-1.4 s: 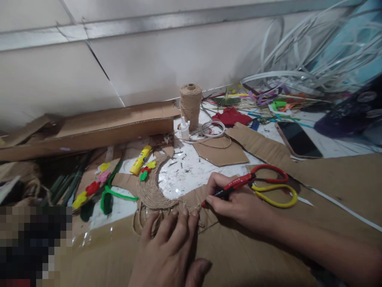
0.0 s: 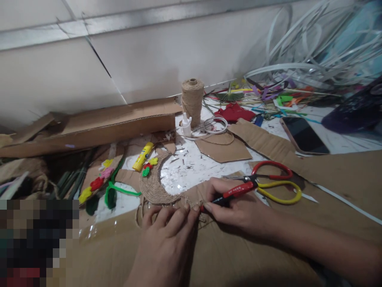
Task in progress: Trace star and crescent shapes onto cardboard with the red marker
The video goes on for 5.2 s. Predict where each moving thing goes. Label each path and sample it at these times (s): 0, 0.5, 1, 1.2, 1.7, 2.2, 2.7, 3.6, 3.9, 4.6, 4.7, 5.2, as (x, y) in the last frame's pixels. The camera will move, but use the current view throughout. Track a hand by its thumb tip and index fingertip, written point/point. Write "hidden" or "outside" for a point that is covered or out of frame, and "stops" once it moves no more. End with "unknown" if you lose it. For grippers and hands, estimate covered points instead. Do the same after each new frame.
red and black marker: (230, 195) (229, 195) (232, 196) (232, 198) (233, 199) (233, 201) (233, 202) (238, 206) (240, 209) (242, 215) (242, 215) (244, 220)
left hand: (188, 227)/(199, 209) (185, 218)/(198, 206) (186, 221)/(199, 208) (187, 221)/(199, 208) (189, 222)/(199, 207) (189, 221)/(199, 207) (188, 219)/(199, 207) (192, 220)/(201, 210) stops
right hand: (208, 205)/(215, 209) (207, 206)/(215, 209) (208, 205)/(215, 210) (209, 206)/(216, 211) (208, 207)/(216, 212) (210, 208)/(218, 214) (208, 209)/(219, 214) (215, 212)/(222, 219) (215, 215)/(224, 223) (215, 218)/(224, 228) (215, 219)/(225, 229) (215, 224)/(223, 232)

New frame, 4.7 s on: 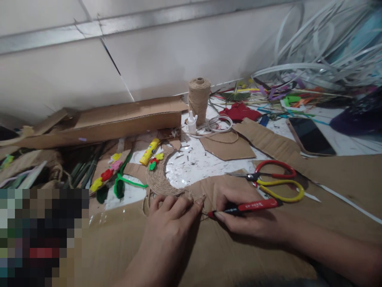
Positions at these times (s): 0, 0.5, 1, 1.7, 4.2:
red and black marker: (244, 208) (245, 213) (243, 217) (240, 222) (242, 228)
right hand: (217, 211)/(226, 221) (217, 216)/(225, 223) (215, 220)/(220, 223) (212, 221)/(215, 227) (213, 228)/(216, 233)

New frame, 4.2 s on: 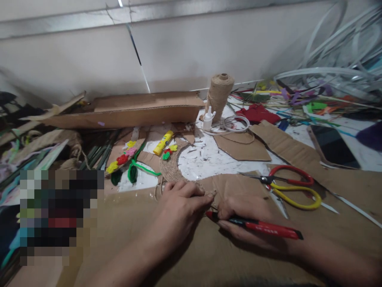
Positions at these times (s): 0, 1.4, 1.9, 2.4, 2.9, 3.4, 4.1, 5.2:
red and black marker: (252, 225) (249, 228) (244, 221) (242, 217) (242, 215) (230, 190) (213, 183) (218, 181)
small twine star: (211, 199) (211, 203) (209, 207) (208, 207) (206, 207) (200, 211) hidden hidden
left hand: (206, 205)/(215, 203) (204, 206)/(215, 203) (208, 202)/(205, 213) (205, 203)/(208, 213) (203, 203)/(205, 212) (202, 205)/(206, 213) (201, 201)/(203, 211) (200, 201)/(203, 208)
right hand: (221, 222)/(225, 226) (217, 225)/(220, 230) (216, 221)/(218, 229) (211, 217)/(220, 228) (209, 211)/(218, 221) (207, 207)/(213, 201) (200, 206)/(206, 202) (205, 201)/(209, 203)

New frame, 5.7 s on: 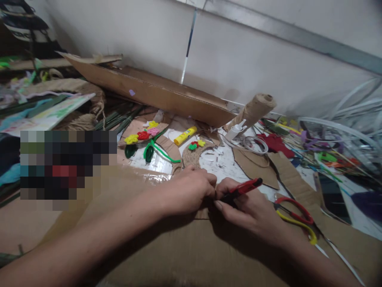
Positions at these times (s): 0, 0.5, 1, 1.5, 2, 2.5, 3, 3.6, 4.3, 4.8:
red and black marker: (239, 191) (241, 193) (244, 196) (246, 201) (246, 202) (247, 203) (247, 202) (246, 194) (264, 181) (259, 185)
left hand: (207, 200)/(207, 209) (207, 199)/(207, 208) (206, 199)/(207, 208) (207, 200)/(208, 208) (206, 199)/(205, 209) (206, 201)/(206, 209) (208, 200)/(205, 208) (208, 200)/(208, 209) (214, 200)/(221, 208) (214, 201)/(210, 210)
right hand: (217, 202)/(221, 207) (217, 200)/(221, 208) (219, 200)/(223, 211) (217, 201)/(221, 212) (217, 201)/(220, 212) (217, 202)/(219, 211) (218, 201)/(219, 209) (218, 201)/(221, 208) (244, 188)/(247, 189) (246, 199)/(247, 199)

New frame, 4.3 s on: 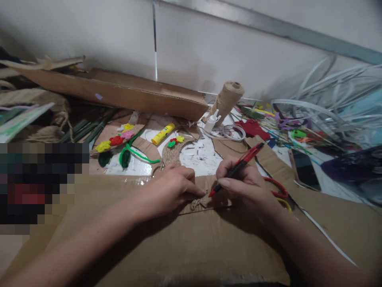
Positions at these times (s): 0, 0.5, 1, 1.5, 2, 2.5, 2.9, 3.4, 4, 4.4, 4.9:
red and black marker: (235, 169) (230, 174) (243, 165) (249, 162) (245, 162) (248, 159) (242, 161) (233, 168) (236, 168) (247, 152) (226, 169)
small twine star: (197, 202) (198, 202) (201, 199) (202, 198) (203, 195) (205, 193) (202, 193) (184, 166) (180, 164) (199, 191) (205, 192)
twine crescent with small flowers: (171, 155) (171, 155) (171, 155) (171, 155) (171, 155) (171, 155) (171, 155) (169, 148) (167, 144) (171, 153) (174, 156)
left hand: (196, 195)/(204, 201) (196, 195)/(194, 205) (193, 202)/(203, 199) (193, 199)/(204, 196) (190, 198)/(204, 184) (194, 188)/(195, 171) (194, 203)/(201, 183) (184, 175)/(182, 160) (177, 171)/(181, 157) (189, 193)/(202, 178) (193, 203)/(207, 189)
right hand: (218, 179)/(222, 179) (218, 190)/(222, 189) (229, 176)/(233, 182) (239, 175)/(238, 180) (234, 168)/(234, 177) (236, 165)/(236, 173) (230, 166)/(230, 175) (226, 161)/(225, 176) (228, 158)/(226, 174) (235, 154)/(229, 161) (223, 177)/(217, 177)

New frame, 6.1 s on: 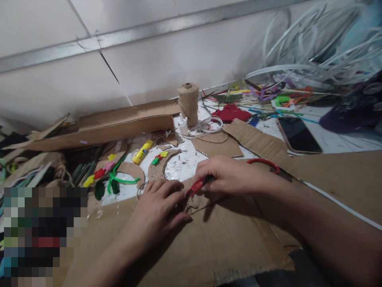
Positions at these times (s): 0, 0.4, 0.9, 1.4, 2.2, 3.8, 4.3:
red and black marker: (199, 185) (199, 194) (201, 186) (200, 201) (207, 208) (208, 214) (209, 212)
small twine star: (187, 201) (187, 201) (188, 201) (188, 204) (179, 202) (176, 204) (180, 202)
left hand: (187, 211)/(188, 197) (187, 213)/(189, 197) (184, 209)/(191, 194) (187, 209)/(191, 196) (171, 218)/(181, 218) (165, 231)/(179, 228) (172, 232)/(188, 215)
right hand: (203, 188)/(195, 193) (199, 194)/(186, 202) (201, 189)/(187, 194) (201, 197)/(188, 206) (208, 199)/(187, 213) (204, 200)/(184, 215) (206, 201)/(185, 214)

